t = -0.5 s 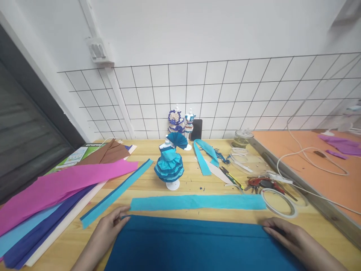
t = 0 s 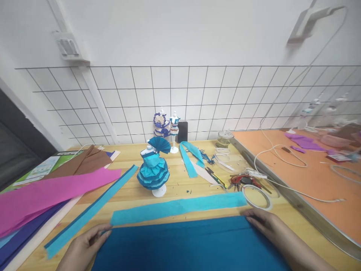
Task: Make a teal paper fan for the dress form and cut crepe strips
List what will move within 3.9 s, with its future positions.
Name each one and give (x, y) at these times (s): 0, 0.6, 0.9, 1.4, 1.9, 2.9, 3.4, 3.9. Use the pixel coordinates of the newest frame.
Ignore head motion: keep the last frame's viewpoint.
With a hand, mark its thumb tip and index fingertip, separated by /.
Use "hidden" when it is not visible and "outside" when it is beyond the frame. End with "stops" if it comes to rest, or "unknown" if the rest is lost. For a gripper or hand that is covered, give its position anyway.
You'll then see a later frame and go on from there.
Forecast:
wide dark teal crepe paper sheet: (183, 245) (185, 236) (185, 233) (183, 233) (183, 231) (184, 242) (188, 248) (187, 250)
left hand: (113, 232)/(112, 229) (115, 228)/(111, 231) (116, 228)/(113, 230) (114, 227)/(110, 228) (116, 224)/(110, 229) (103, 244)/(102, 247) (97, 263)/(94, 266) (98, 252)/(99, 250)
right hand: (247, 218)/(243, 218) (245, 207)/(244, 211) (246, 208)/(244, 211) (245, 208)/(244, 211) (243, 205)/(241, 208) (251, 214)/(248, 212) unknown

